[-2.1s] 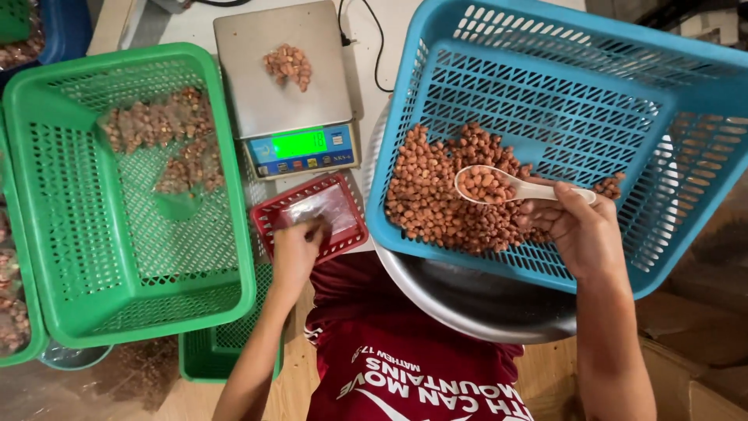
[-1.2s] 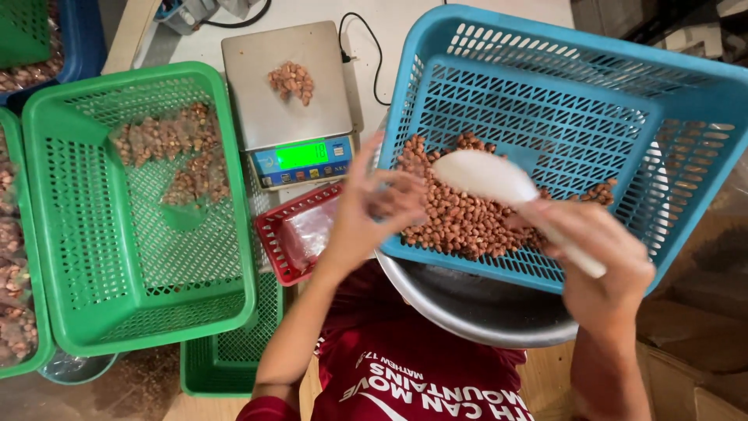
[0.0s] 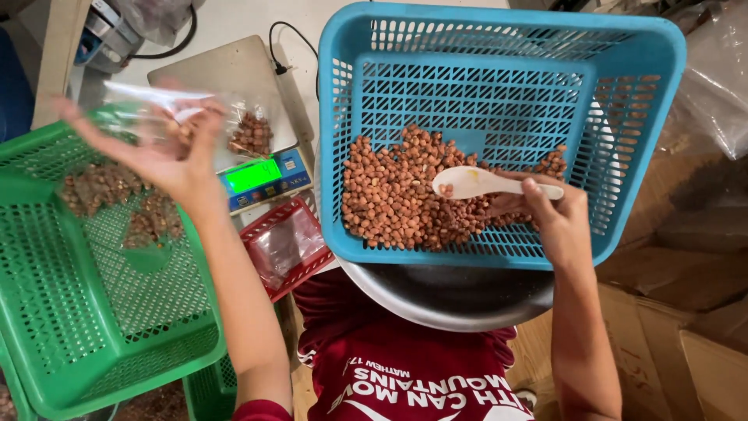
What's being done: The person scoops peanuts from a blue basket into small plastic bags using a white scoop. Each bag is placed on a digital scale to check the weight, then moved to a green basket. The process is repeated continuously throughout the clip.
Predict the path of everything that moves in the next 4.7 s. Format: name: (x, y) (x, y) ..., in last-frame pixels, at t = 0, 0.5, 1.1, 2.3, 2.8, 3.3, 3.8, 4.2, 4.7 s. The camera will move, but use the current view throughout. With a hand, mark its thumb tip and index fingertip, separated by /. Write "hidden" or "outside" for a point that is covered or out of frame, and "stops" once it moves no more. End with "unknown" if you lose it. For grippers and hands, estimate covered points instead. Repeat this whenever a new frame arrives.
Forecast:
white plastic scoop: (489, 184) (491, 171) (527, 150) (493, 204) (484, 193) (476, 206) (550, 159) (501, 191) (508, 179)
small clear bag of peanuts: (187, 123) (409, 206) (86, 239) (125, 230) stops
small clear bag of peanuts: (250, 133) (250, 133) (250, 133) (250, 133) (250, 133) (250, 133) (250, 133) (226, 110) (36, 231)
small clear bag of peanuts: hidden hidden hidden (281, 237) (283, 238) (402, 197) (357, 180) (257, 128) (257, 128)
left hand: (190, 102)/(67, 89) (433, 235)/(383, 141) (100, 232)/(83, 236) (291, 260)/(289, 248) (283, 245)/(284, 240) (413, 210)/(404, 210) (355, 162)/(344, 123) (228, 98)/(231, 94) (61, 221)/(39, 221)
right hand: (522, 178)/(498, 175) (540, 207)/(519, 174) (566, 177)/(556, 147) (516, 191)/(508, 209) (527, 182)/(496, 182) (531, 194)/(491, 186) (571, 198)/(563, 174) (531, 199)/(517, 190) (538, 183)/(528, 174)

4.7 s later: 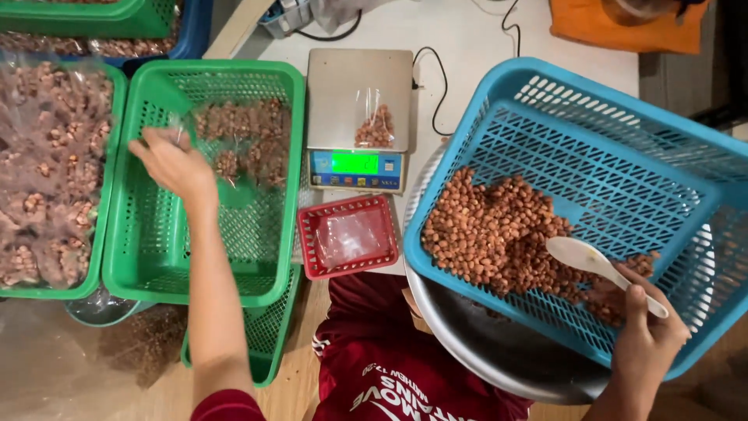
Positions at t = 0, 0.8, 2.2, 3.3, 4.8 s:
white plastic scoop: (602, 265) (618, 287) (568, 262) (559, 271) (614, 271)
small clear bag of peanuts: (173, 137) (241, 145) hidden hidden hidden
small clear bag of peanuts: (375, 125) (375, 125) (375, 125) (375, 125) (327, 77)
small clear bag of peanuts: hidden hidden (342, 226) (450, 223) (381, 119)
left hand: (193, 137)/(180, 130) (257, 160)/(255, 159) (342, 248)/(345, 233) (452, 233)/(442, 235) (331, 66)/(295, 64)
right hand: (636, 282)/(623, 269) (651, 304)/(638, 290) (611, 276)/(582, 259) (611, 277)/(577, 262) (639, 294)/(631, 274)

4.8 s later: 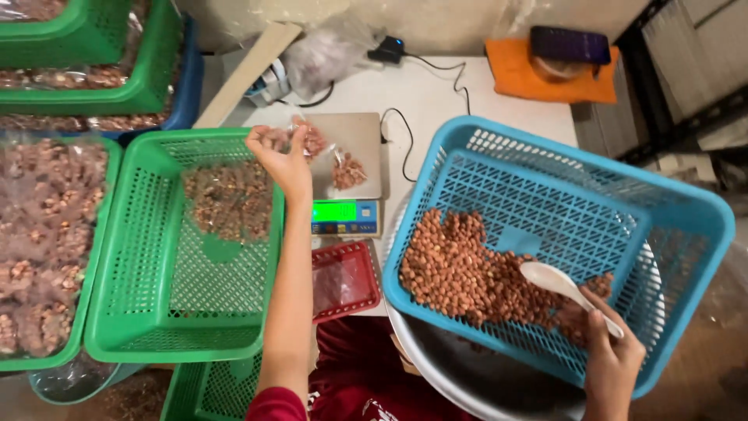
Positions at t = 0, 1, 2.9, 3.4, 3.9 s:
white plastic scoop: (569, 289) (560, 293) hidden (649, 331) (550, 297)
small clear bag of peanuts: (299, 138) (481, 290) hidden hidden hidden
small clear bag of peanuts: (347, 170) (347, 170) (177, 198) hidden hidden
left hand: (302, 128)/(270, 129) (505, 275)/(508, 265) (176, 185)/(167, 195) (292, 211)/(280, 192) (335, 297)/(332, 277)

